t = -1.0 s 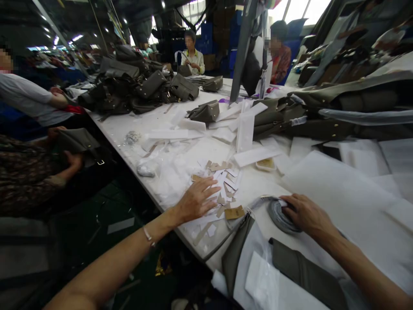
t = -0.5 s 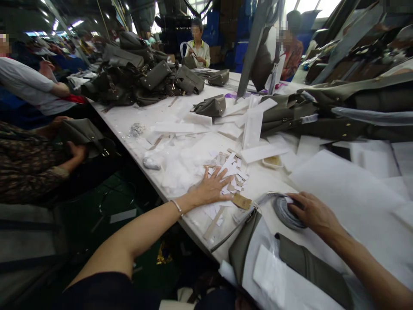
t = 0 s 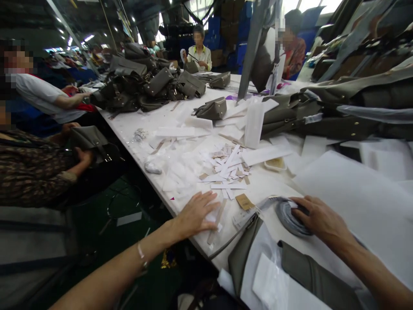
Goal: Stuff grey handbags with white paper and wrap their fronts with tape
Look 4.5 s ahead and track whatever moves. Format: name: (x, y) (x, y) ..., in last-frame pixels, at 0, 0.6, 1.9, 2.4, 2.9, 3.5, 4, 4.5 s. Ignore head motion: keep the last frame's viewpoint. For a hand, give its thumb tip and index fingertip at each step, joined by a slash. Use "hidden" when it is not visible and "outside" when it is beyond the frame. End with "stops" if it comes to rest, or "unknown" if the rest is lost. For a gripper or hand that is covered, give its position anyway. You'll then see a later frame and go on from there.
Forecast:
coiled plastic-wrapped strap: (295, 218) (293, 217) (301, 220) (301, 220) (301, 220) (301, 220) (296, 217) (305, 219)
paper band strip: hidden (215, 173) (286, 187) (314, 211) (338, 218) (362, 223) (332, 219) (307, 201)
left hand: (220, 227)/(221, 201) (236, 193)/(235, 186) (270, 196)/(260, 199) (314, 219)/(302, 220) (301, 203)/(292, 205) (248, 187)/(248, 185) (288, 205)/(287, 201) (299, 203)/(300, 200)
right hand: (293, 208)/(288, 201) (292, 207)/(287, 201) (294, 204)/(288, 196) (342, 209)/(331, 215) (312, 217)/(309, 212) (327, 215)/(321, 211) (317, 217)/(317, 217) (312, 211)/(302, 209)

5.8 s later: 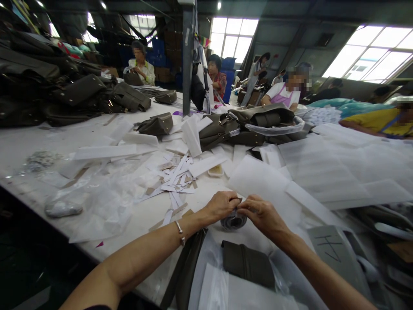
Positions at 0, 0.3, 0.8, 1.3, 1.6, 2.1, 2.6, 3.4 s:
coiled plastic-wrapped strap: (234, 218) (237, 229) (233, 236) (229, 233) (232, 234) (241, 234) (251, 237) (249, 230)
paper band strip: (238, 203) (237, 220) (240, 231) (233, 222) (235, 223) (238, 219) (239, 216) (238, 214)
left hand: (238, 202)/(236, 209) (243, 212)/(239, 216) (237, 228)/(236, 224) (236, 224)/(238, 221) (237, 225)/(238, 222) (240, 223)/(238, 218) (243, 220)/(236, 213) (242, 218)/(234, 210)
right hand: (240, 209)/(238, 212) (241, 214)/(241, 207) (240, 217)/(240, 223) (240, 226)/(232, 221) (243, 238)/(235, 222) outside/(412, 294) outside outside

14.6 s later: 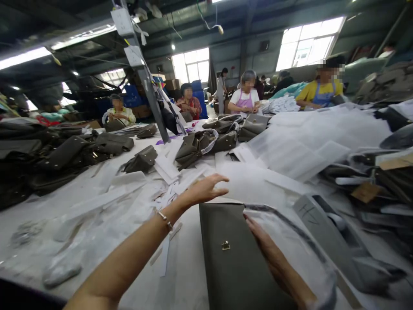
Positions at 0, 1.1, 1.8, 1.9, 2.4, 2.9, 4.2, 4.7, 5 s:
grey handbag: hidden (235, 269) (239, 259) (239, 262) (239, 259) (235, 251) hidden (240, 268) (234, 277)
white wrapping sheet: (248, 183) (248, 183) (248, 183) (248, 183) (248, 183) (248, 183) (248, 179) (252, 210) (243, 237)
left hand: (228, 193)/(232, 184) (190, 231)/(187, 236) (224, 282)/(232, 249) (222, 277)/(234, 255) (230, 292)/(223, 250) (210, 287)/(208, 238) (225, 171)/(222, 168) (210, 195)/(212, 190) (206, 239)/(215, 219)

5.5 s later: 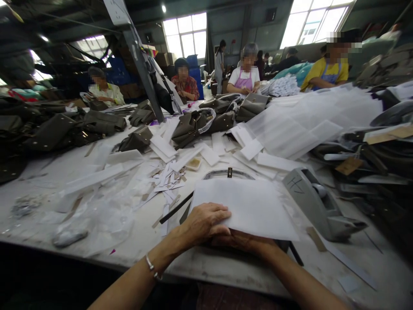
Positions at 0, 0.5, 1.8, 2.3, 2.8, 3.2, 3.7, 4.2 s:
grey handbag: (236, 241) (233, 235) (230, 207) (240, 223) (227, 229) (209, 238) stops
white wrapping sheet: (242, 207) (237, 204) (234, 138) (227, 179) (228, 207) (230, 210) (234, 217) (231, 214)
left hand: (230, 234)/(231, 216) (223, 227)/(228, 219) (219, 135)/(217, 136) (225, 201)/(228, 201) (226, 234)/(234, 225) (225, 237)/(233, 229) (227, 240)/(236, 234) (230, 247)/(234, 244)
right hand: (214, 243)/(210, 225) (212, 240)/(212, 225) (213, 225)/(206, 217) (214, 241)/(209, 215) unknown

